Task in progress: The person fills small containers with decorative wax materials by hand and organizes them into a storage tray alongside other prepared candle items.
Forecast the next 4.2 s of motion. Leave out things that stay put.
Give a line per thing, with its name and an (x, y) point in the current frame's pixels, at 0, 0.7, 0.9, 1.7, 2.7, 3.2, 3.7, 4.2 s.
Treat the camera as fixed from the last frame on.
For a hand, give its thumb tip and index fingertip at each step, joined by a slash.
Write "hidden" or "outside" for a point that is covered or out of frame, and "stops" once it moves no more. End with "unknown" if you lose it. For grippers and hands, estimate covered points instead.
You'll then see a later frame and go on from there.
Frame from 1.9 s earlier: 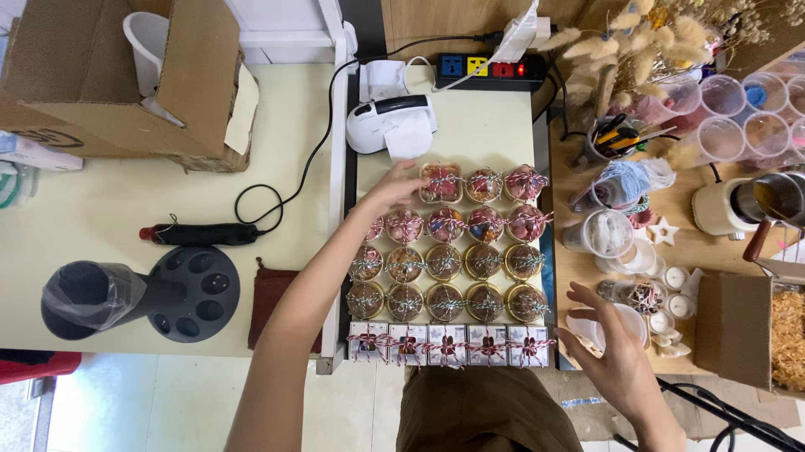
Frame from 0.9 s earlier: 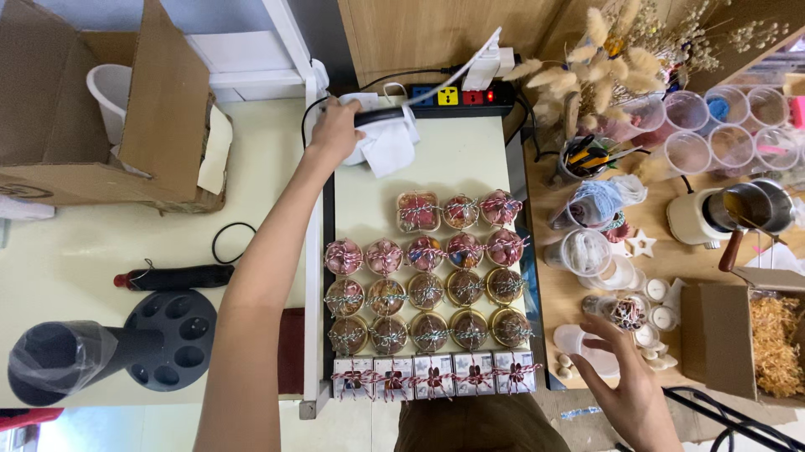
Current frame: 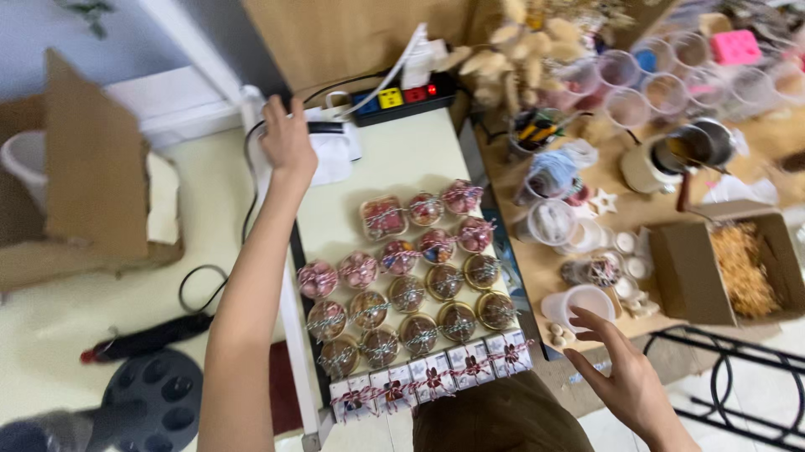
left hand: (299, 137)/(295, 99) (796, 347)/(790, 348) outside outside outside outside outside outside
right hand: (568, 356)/(578, 313) outside outside outside outside outside outside outside

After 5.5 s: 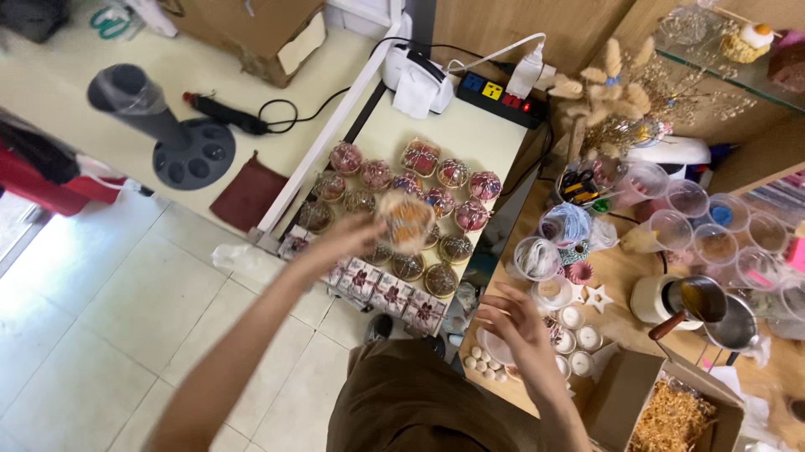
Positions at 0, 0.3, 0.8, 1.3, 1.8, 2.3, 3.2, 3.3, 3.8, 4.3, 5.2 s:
square orange candle box tied with twine: (405, 220) (393, 123) (391, 131) (395, 134) (399, 126) (376, 116) stops
left hand: (384, 226)/(382, 221) (380, 126)/(382, 129) (380, 128)/(385, 127) (377, 130)/(379, 130) (384, 119)/(377, 104) (476, 224)/(495, 199) outside outside outside outside outside
right hand: (494, 313)/(497, 286) (497, 306)/(508, 292) (461, 282)/(474, 273) (453, 263)/(464, 256) (454, 279)/(469, 272) (496, 358)/(515, 347) outside outside outside outside outside

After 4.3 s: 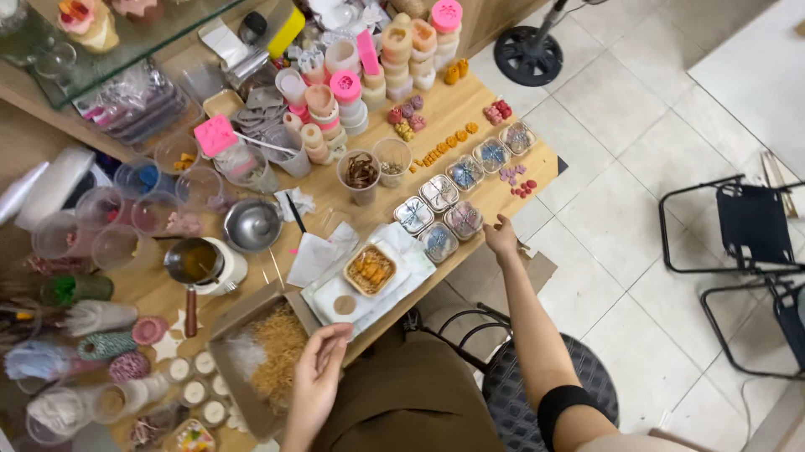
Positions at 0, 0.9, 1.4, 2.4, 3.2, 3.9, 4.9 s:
square pink-red candle box tied with twine: (463, 220) (471, 201) (299, 315) outside outside outside outside
left hand: (342, 341)/(347, 330) (385, 341)/(386, 328) outside outside outside outside outside
right hand: (481, 218)/(500, 208) (492, 206)/(489, 206) (315, 342)/(315, 330) outside outside outside outside

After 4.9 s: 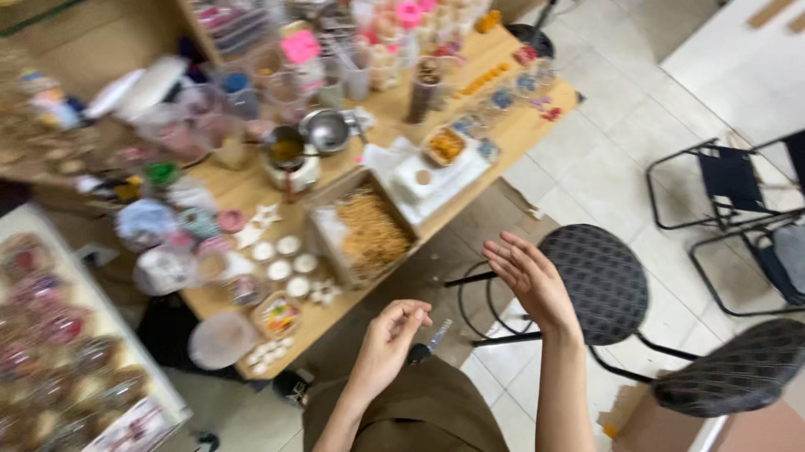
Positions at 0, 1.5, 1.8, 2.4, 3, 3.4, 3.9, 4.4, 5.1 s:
square blue and white candle box tied with twine: hidden (479, 143) (500, 97) (515, 52) (498, 65) (495, 91) (442, 273) (316, 436) outside
square orange candle box tied with twine: (478, 96) (478, 96) (478, 96) (478, 96) (478, 96) (489, 113) (508, 139) (362, 190) (114, 356)
left hand: (419, 314)/(428, 312) (493, 129)/(494, 126) (503, 118)/(486, 118) (510, 79)/(494, 88) (494, 97)/(477, 107) (488, 124)/(477, 129) (438, 298)/(427, 288) (331, 439)/(318, 415) outside
right hand: (518, 250)/(502, 235) (487, 147)/(486, 148) (507, 109)/(502, 115) (520, 65)/(510, 74) (480, 118)/(480, 127) (496, 114)/(484, 128) (513, 136)/(504, 144) (384, 178)/(373, 184) (171, 329)/(172, 331)

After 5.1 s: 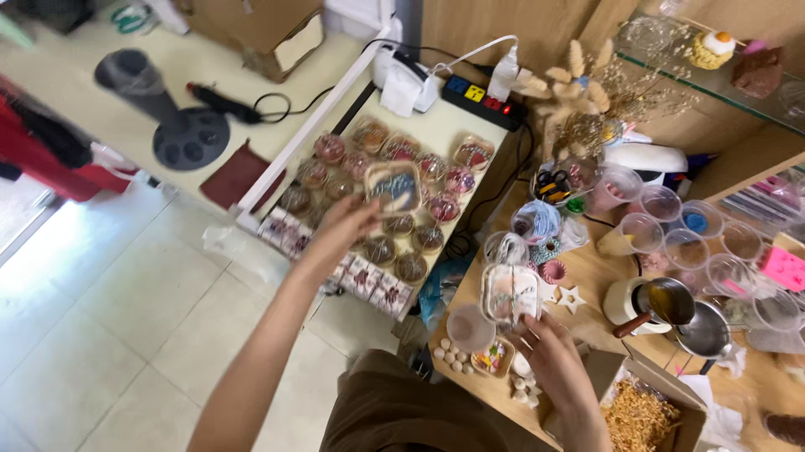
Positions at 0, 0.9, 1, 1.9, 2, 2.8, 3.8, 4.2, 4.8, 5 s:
white label printer: (405, 78) (405, 78) (405, 78) (418, 87) (415, 83) (418, 94) (434, 100) (437, 101) stops
square blue and white candle box tied with twine: (392, 187) (458, 147) (457, 151) (464, 163) stops
square orange candle box tied with twine: (512, 294) (478, 299) (475, 294) (470, 283) (472, 281) (476, 299) (433, 174) (446, 190) (436, 158) (433, 133)
left hand: (378, 205)/(376, 203) (437, 145)/(450, 108) (435, 149)/(452, 126) (417, 96)/(424, 76) (406, 86)/(419, 44) (411, 97)/(412, 56) (430, 121)/(431, 110) (437, 117)/(435, 107) (412, 110)/(423, 116) (412, 97)/(418, 102)
right hand: (530, 318)/(520, 311) (469, 316)/(479, 310) (465, 307)/(476, 303) (458, 282)/(470, 287) (461, 278)/(470, 285) (464, 295)/(477, 297) (420, 149)/(422, 155) (432, 163)/(432, 171) (422, 137)/(434, 144) (422, 146)/(431, 151)

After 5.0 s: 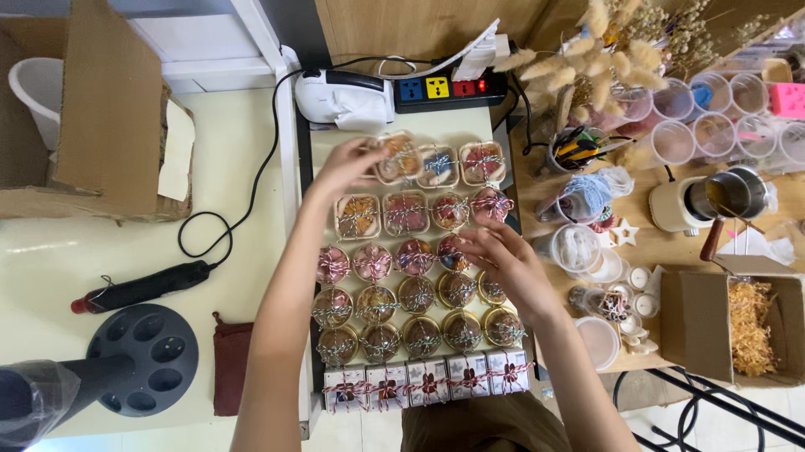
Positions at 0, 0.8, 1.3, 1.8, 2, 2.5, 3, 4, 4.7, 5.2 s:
square orange candle box tied with twine: (396, 157) (385, 162) (378, 150) stops
left hand: (388, 155)/(382, 147) (377, 150)/(372, 140) (370, 149)/(349, 128) (775, 414)/(768, 392) outside outside outside outside outside outside
right hand: (487, 235)/(477, 220) (569, 300)/(560, 285) (612, 324)/(594, 307) outside outside outside outside outside outside outside

